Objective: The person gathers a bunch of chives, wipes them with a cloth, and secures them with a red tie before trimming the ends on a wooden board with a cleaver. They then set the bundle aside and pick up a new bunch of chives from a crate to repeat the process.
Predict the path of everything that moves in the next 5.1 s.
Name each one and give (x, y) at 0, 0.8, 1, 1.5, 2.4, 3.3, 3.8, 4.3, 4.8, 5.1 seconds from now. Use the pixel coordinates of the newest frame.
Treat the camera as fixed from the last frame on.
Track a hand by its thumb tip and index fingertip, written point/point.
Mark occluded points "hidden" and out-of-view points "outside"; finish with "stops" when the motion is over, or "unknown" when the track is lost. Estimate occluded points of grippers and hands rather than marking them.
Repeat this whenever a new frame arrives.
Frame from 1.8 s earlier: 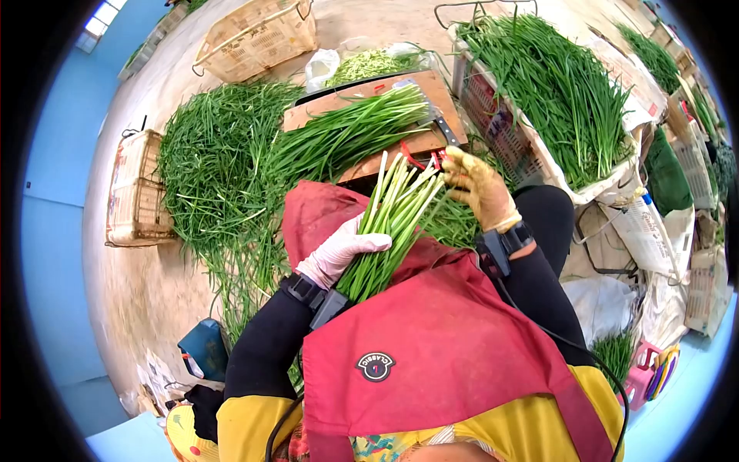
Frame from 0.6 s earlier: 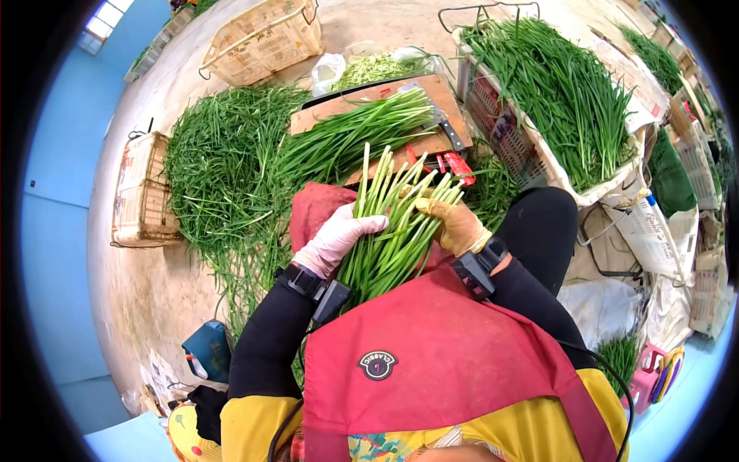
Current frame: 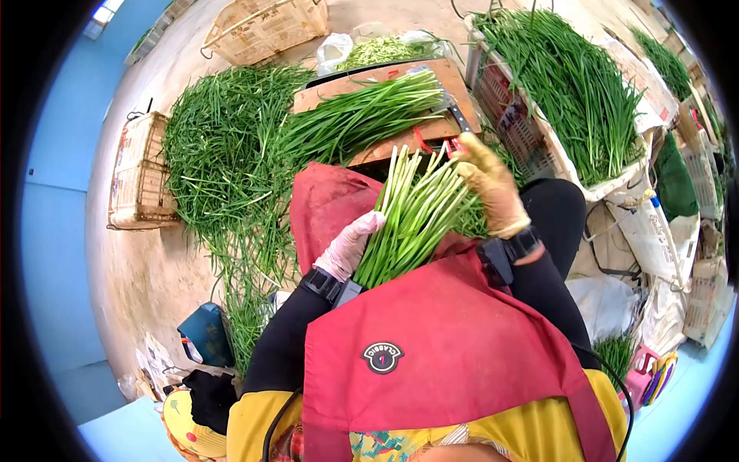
bunch of green chives: (404, 222) (393, 229) (396, 228) (408, 220) (411, 218) (415, 220) (408, 217) (402, 230) (445, 187) (429, 198)
left hand: (379, 214)/(401, 208) (370, 210)/(398, 205) (381, 221)/(406, 207) (406, 238)/(412, 206) (416, 244)/(425, 210) (409, 230)/(424, 210) (406, 215)/(421, 210) (417, 142)/(413, 116) (445, 247)/(438, 166) (409, 260)/(412, 237)
right hand: (458, 162)/(461, 137) (413, 224)/(399, 212) (414, 212)/(402, 202) (549, 122)/(542, 109) (450, 190)/(433, 166) (430, 159)/(409, 156) (444, 223)/(426, 202) (401, 197)/(382, 179) (458, 147)/(447, 127) (460, 137)/(461, 123)

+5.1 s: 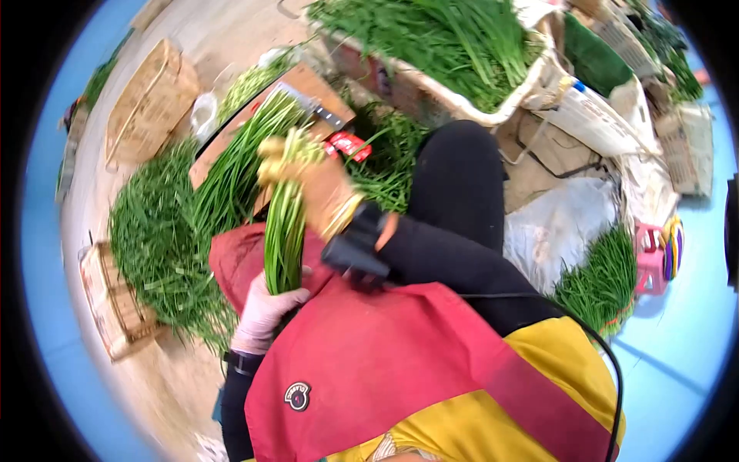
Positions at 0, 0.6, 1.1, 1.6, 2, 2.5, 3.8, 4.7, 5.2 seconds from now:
bunch of green chives: (285, 231) (220, 250) (223, 235) (222, 226) (223, 228) (223, 225) (221, 230) (223, 231) (221, 224)
left hand: (307, 290)/(302, 267) (244, 287)/(238, 277) (243, 273)/(238, 265) (240, 265)/(238, 255) (240, 270)/(236, 258) (239, 266)/(236, 258) (238, 264)/(233, 254) (240, 278)/(238, 270) (241, 270)/(240, 263)
right hand: (274, 163)/(272, 148) (374, 162)/(379, 158) (344, 204)/(343, 204) (370, 167)/(372, 159) (389, 182)/(397, 180) (359, 219)/(366, 220) (375, 170)/(387, 177) (415, 118)/(427, 108) (351, 197)/(354, 198)

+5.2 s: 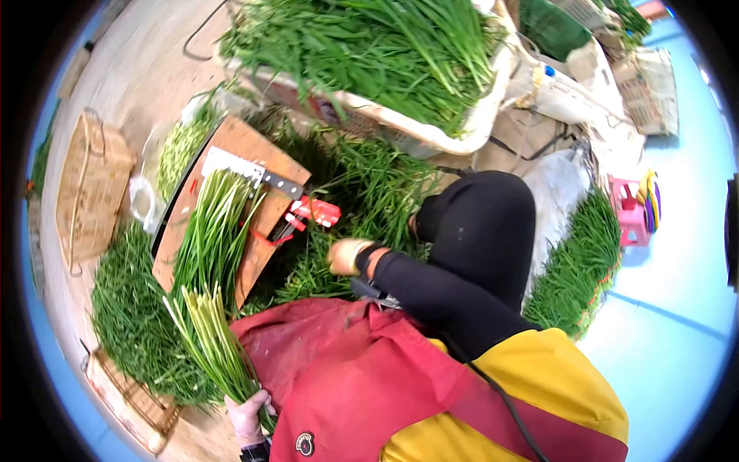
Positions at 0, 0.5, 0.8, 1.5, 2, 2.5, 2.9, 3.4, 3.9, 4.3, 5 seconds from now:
bunch of green chives: (219, 352) (234, 357) (246, 371) (248, 362) (247, 365) (272, 390) (268, 395) (279, 413) (278, 390) (290, 400) (287, 383)
brown plaid cloth: hidden (486, 245) (486, 245) (456, 222) (493, 215) outside (365, 316) (345, 359) (321, 328) (355, 317) (398, 318)
left hand: (262, 391)/(256, 382) (279, 396)/(275, 392) (288, 401)/(283, 399) (274, 408)/(250, 394) (282, 412)/(255, 396) (294, 431)/(280, 419) (296, 434)/(284, 421) (296, 432)/(285, 422) (296, 436)/(286, 425) (299, 427)/(290, 416) (306, 423)/(295, 410)
right hand: (333, 265)/(336, 262) (283, 299)/(279, 293) (396, 341)/(369, 329) (442, 243)/(439, 242) (545, 213)/(542, 208) outside (302, 336)/(287, 333) (290, 379)/(272, 380) (255, 312)/(254, 304) (279, 329)/(273, 322) (282, 327)/(273, 319)

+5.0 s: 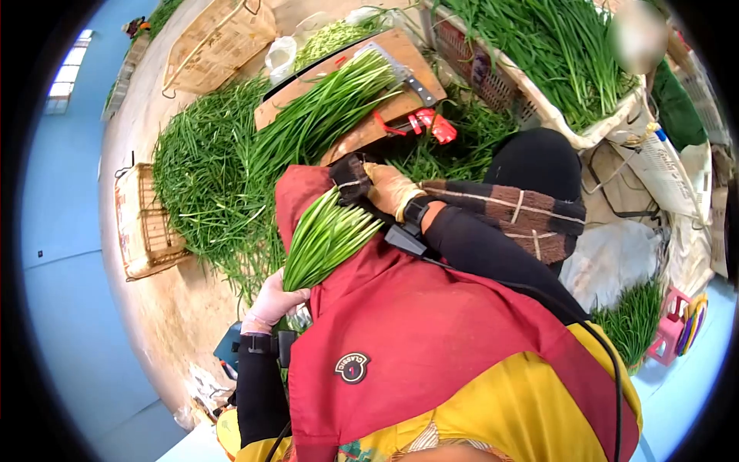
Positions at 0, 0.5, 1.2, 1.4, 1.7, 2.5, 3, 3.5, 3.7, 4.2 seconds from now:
bunch of green chives: (323, 240) (320, 235) (284, 216) (293, 208) (309, 212) (308, 220) (310, 220) (311, 222) (297, 213) (342, 230)
brown plaid cloth: (479, 206) (491, 204) (529, 204) (447, 198) stops
left hand: (310, 288)/(309, 272) (314, 294)/(313, 280) (291, 283)/(288, 274) (295, 280)/(288, 264) (316, 277)/(303, 262) (311, 288)/(303, 270) (307, 277)/(295, 262) (307, 282)/(295, 266) (296, 276)/(283, 260) (318, 299)/(307, 249)
right hand: (360, 183)/(356, 173) (354, 200)/(353, 162) (415, 213)/(421, 199) (371, 177)/(360, 161) (339, 216)/(346, 173) (433, 111)/(437, 108) (348, 197)/(346, 181) (438, 106)/(440, 107) (414, 170)/(410, 149) (384, 174)/(337, 155)

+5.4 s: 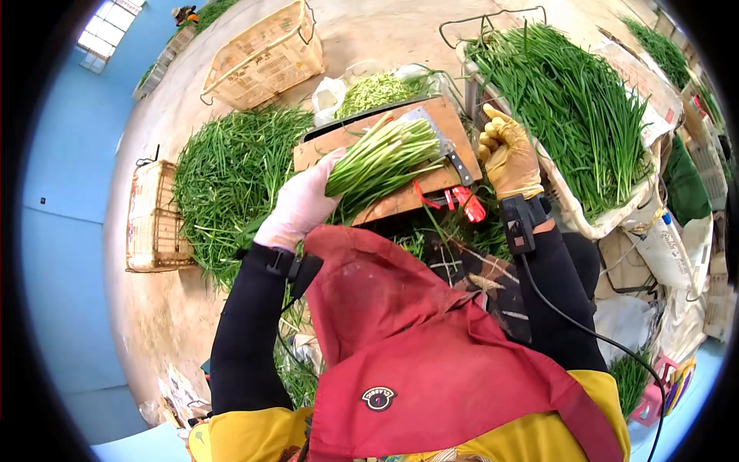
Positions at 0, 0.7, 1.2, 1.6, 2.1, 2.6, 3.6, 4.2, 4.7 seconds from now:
bunch of green chives: (369, 164) (370, 147) (364, 160) (354, 161) (351, 164) (345, 167) (338, 166) stops
red tie: (421, 195) (421, 195) (419, 192) (413, 188) (393, 187) (386, 124) (395, 127) (393, 129) (380, 126)
left hand: (342, 187)/(346, 146) (390, 163)/(377, 108) (390, 169)/(375, 117) (388, 172)/(370, 117) (375, 169)/(375, 126) (393, 162)/(374, 126) (388, 165)/(371, 127) (388, 168)/(378, 136) (389, 164)/(378, 135)
right hand: (497, 116)/(488, 107) (418, 105)/(421, 97) (420, 201)/(433, 196) (406, 193)/(408, 202) (378, 173)/(380, 185) (387, 121)/(391, 119) (387, 119)/(392, 116) (382, 128)/(392, 125) (374, 125)/(372, 125)

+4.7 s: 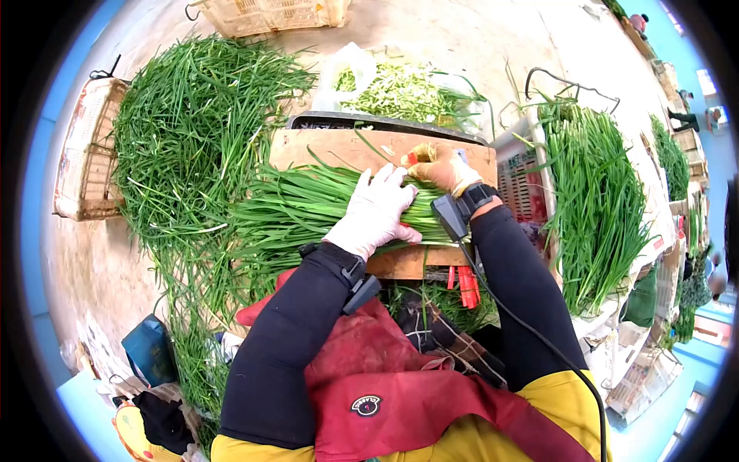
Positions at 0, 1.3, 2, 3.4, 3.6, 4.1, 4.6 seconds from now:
bunch of green chives: (341, 208) (366, 218) (356, 217) (365, 217) stops
red tie: (410, 159) hidden (426, 216) (412, 215) (413, 209) (415, 211) (412, 220)
cleaver with black handle: (460, 156) (460, 156) (460, 156) (460, 156) (459, 191) (473, 223) (467, 202)
left hand: (416, 237)/(413, 186) (419, 247)/(429, 179) (416, 244)/(427, 189) (423, 232)/(414, 194) (426, 229)/(413, 189) (426, 234)/(415, 166) (421, 238)/(411, 167)
right hand: (410, 164)/(406, 161) (407, 249)/(415, 242) (419, 220)/(421, 212) (468, 224)/(466, 209) (473, 242)/(488, 224) (476, 252)/(482, 229) (464, 246)/(469, 231)

